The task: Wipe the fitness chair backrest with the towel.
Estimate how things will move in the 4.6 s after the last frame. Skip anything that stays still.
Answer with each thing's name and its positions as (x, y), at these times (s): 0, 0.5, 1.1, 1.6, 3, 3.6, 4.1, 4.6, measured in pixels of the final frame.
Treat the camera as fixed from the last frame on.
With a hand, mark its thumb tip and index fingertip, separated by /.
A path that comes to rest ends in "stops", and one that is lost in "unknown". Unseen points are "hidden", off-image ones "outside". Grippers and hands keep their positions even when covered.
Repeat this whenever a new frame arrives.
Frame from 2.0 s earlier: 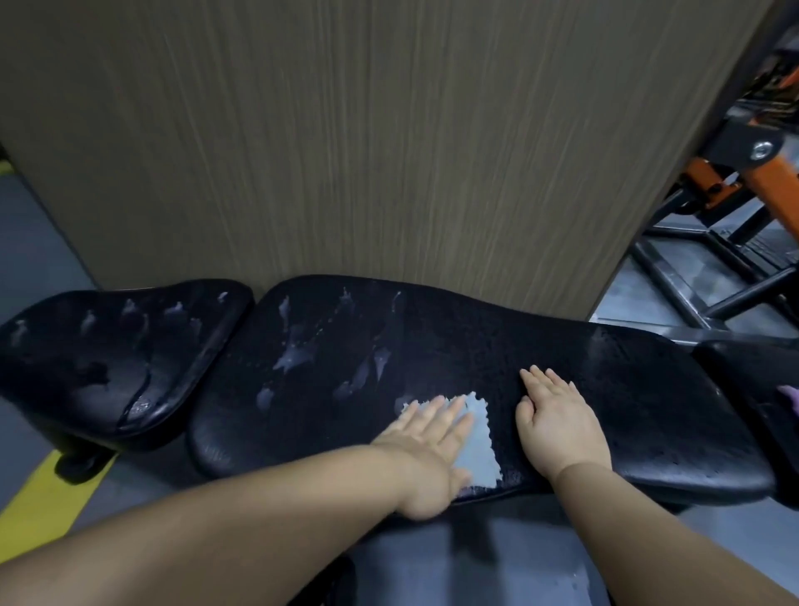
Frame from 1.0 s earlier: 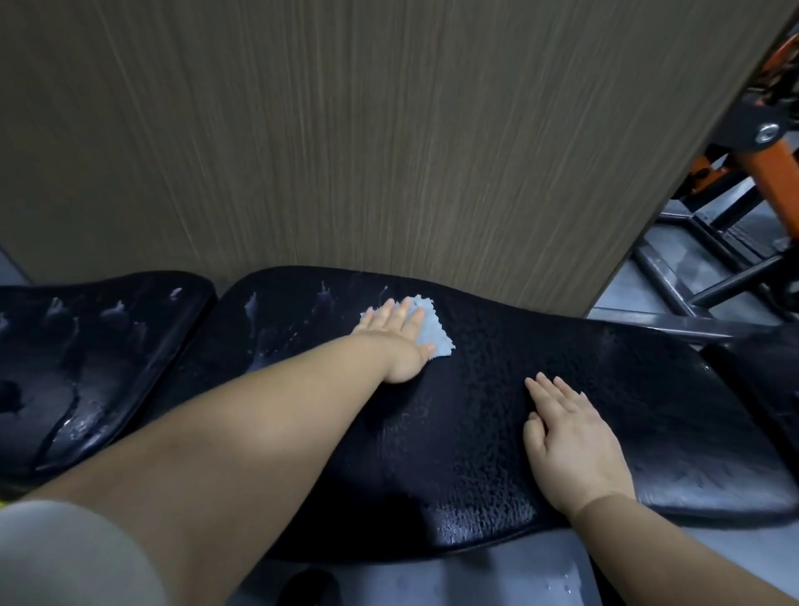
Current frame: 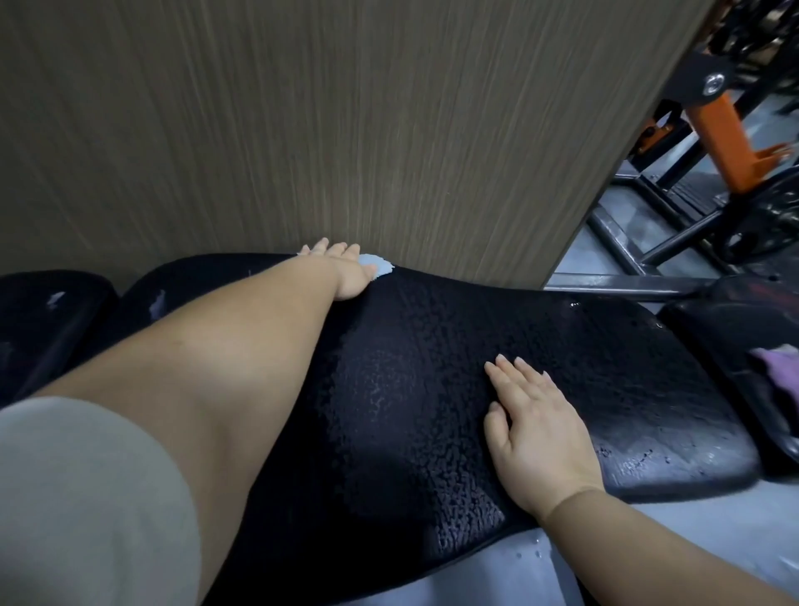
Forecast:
light blue towel: (372, 264) (359, 305) (355, 430) (347, 466) (296, 431) (300, 299) (306, 261) (280, 318)
left hand: (368, 264)/(350, 243) (356, 322)/(347, 282) (351, 459)/(355, 391) (372, 493)/(346, 416) (326, 450)/(313, 377) (322, 309)/(307, 269) (322, 262)/(306, 236) (301, 329)/(291, 284)
right hand: (495, 403)/(487, 365) (496, 407)/(486, 361) (479, 394)/(482, 354) (378, 410)/(391, 363) (370, 392)/(383, 343) (341, 351)/(354, 307) stops

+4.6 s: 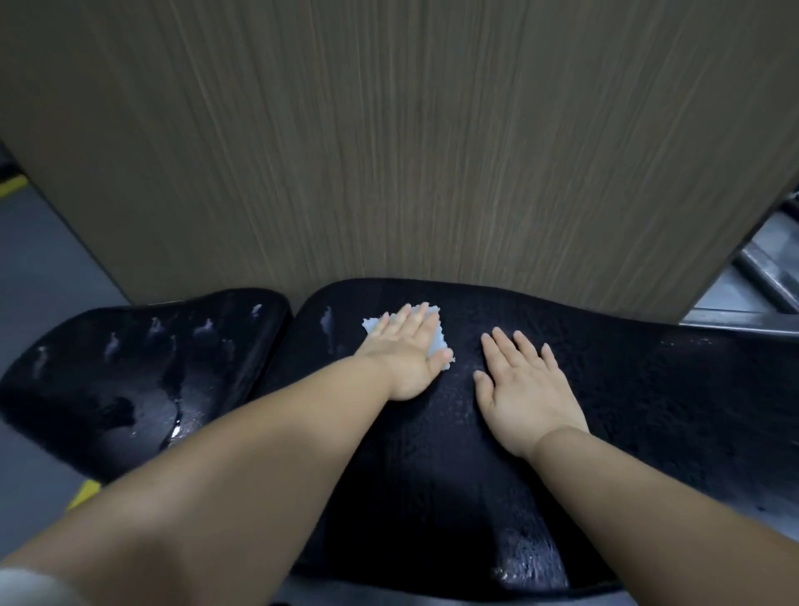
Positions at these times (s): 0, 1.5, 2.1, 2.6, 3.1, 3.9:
light blue towel: (424, 336) (393, 428) (401, 326) (398, 291) (392, 324) (365, 481)
left hand: (445, 347)/(433, 307) (415, 446)/(408, 387) (415, 335)/(407, 299) (411, 294)/(401, 269) (409, 330)/(400, 295) (383, 507)/(390, 432)

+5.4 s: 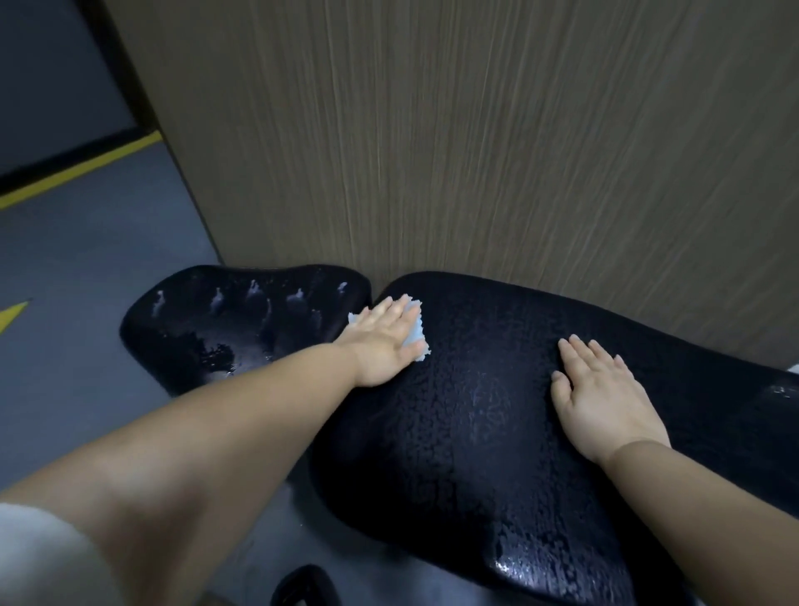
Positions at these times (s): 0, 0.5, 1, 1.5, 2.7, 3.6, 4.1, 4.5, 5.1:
light blue towel: (407, 327) (376, 417) (412, 473) (475, 481) (553, 542) (674, 579) (640, 586) (635, 575) (740, 588)
left hand: (421, 339)/(416, 301) (392, 436)/(389, 379) (429, 501)/(436, 425) (492, 512)/(494, 432) (412, 468)/(408, 407) outside/(541, 457) stops
right hand: (558, 367)/(566, 333) (562, 374)/(570, 342) (554, 384)/(567, 353) (548, 399)/(558, 366) (561, 582)/(546, 446) outside/(645, 532) outside/(617, 540) outside/(610, 532) outside/(711, 532)

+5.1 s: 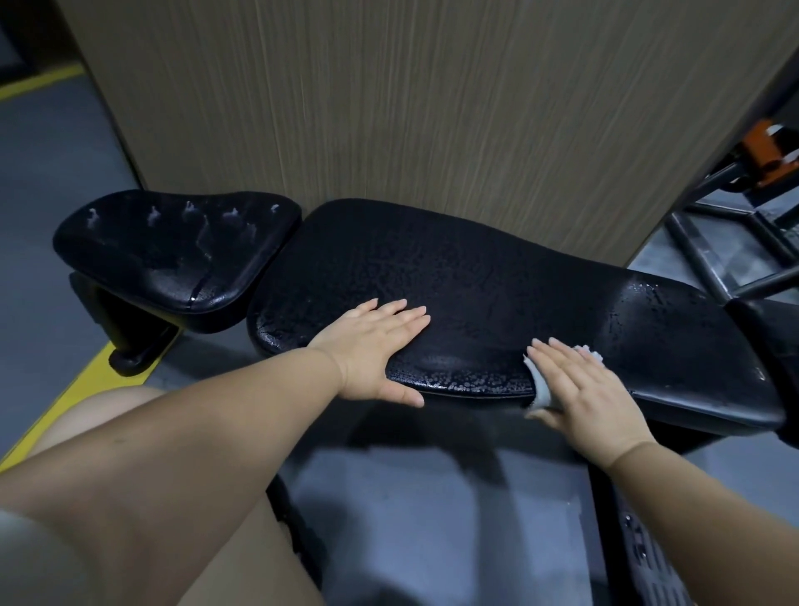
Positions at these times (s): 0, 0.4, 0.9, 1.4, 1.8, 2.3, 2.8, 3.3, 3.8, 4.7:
light blue towel: (547, 380) (436, 377) (573, 376) (468, 376) (594, 378) (507, 378) (638, 387) (532, 379) (655, 391) (662, 395)
left hand: (425, 396)/(429, 308) (425, 395)/(428, 309) (430, 388)/(429, 308) (452, 377)/(443, 306) (454, 376)/(444, 305) (492, 372)/(479, 304) (496, 372)/(485, 303) (509, 378)/(487, 304) (510, 378)/(488, 305) (570, 384)/(566, 325)
right hand: (527, 419)/(532, 348) (447, 419)/(426, 358) (563, 428)/(560, 343) (464, 431)/(454, 353) (583, 430)/(586, 346) (499, 431)/(496, 352) (618, 433)/(633, 358) (520, 430)/(517, 351) (627, 432)/(643, 361) (641, 438)/(647, 358)

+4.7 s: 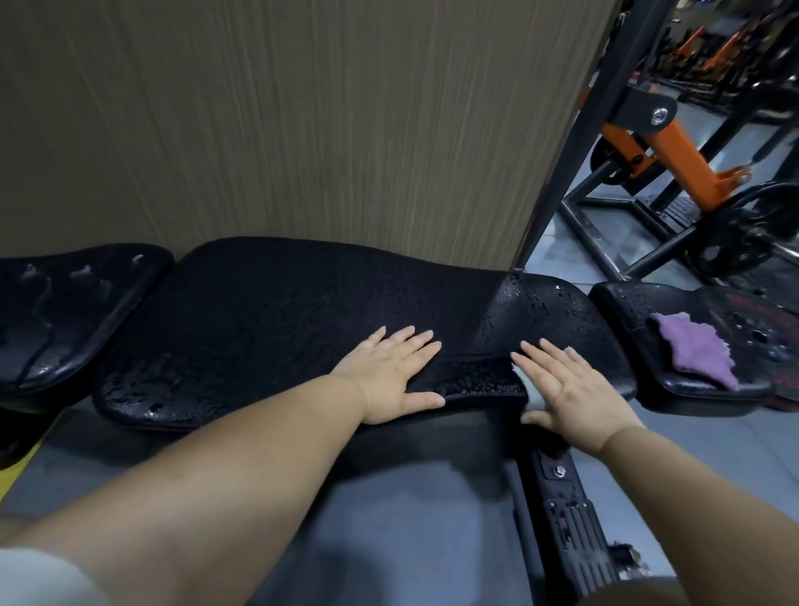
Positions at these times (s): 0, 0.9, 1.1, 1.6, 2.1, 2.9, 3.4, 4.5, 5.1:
light blue towel: (534, 387) (572, 385) (573, 387) (475, 383) (573, 383) (575, 385) (519, 381) (605, 359) (582, 309)
left hand: (441, 395)/(438, 337) (443, 396)/(432, 329) (446, 392)/(434, 329) (446, 389)/(432, 329) (449, 394)/(434, 329) (446, 391)/(435, 328) (458, 385)/(448, 321) (479, 359)/(470, 304) (475, 362)/(469, 306)
right hand: (525, 432)/(516, 355) (554, 434)/(559, 357) (552, 424)/(567, 355) (473, 435)/(467, 357) (556, 439)/(567, 359) (558, 435)/(559, 350) (507, 435)/(504, 351) (571, 372)/(608, 357) (558, 315)/(580, 309)

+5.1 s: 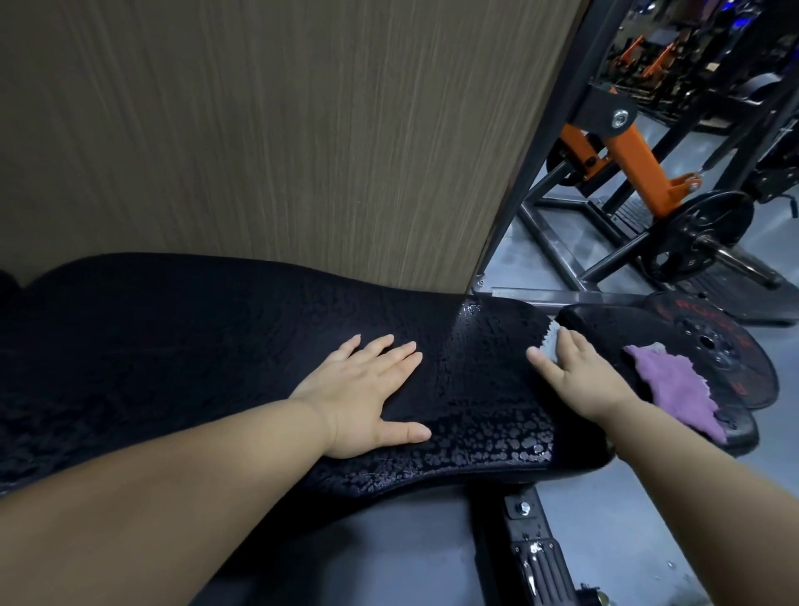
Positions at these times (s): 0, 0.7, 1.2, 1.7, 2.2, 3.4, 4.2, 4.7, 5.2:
light blue towel: (552, 342) (575, 385) (542, 324) (567, 364) (535, 315) hidden hidden hidden hidden
left hand: (427, 429)/(420, 347) (429, 419)/(422, 346) (432, 413)/(425, 342) (433, 406)/(426, 338) (441, 395)/(435, 332) (444, 382)/(437, 324) (443, 383)/(438, 325) (338, 337)/(344, 292) (338, 335)/(341, 289)
right hand: (526, 352)/(549, 340) (546, 407)/(563, 396) (514, 327)/(548, 319) (536, 383)/(562, 382) (508, 315)/(541, 312) (489, 298)/(507, 294) (435, 274)/(442, 301) (493, 282)/(499, 284) (343, 262)/(365, 285)

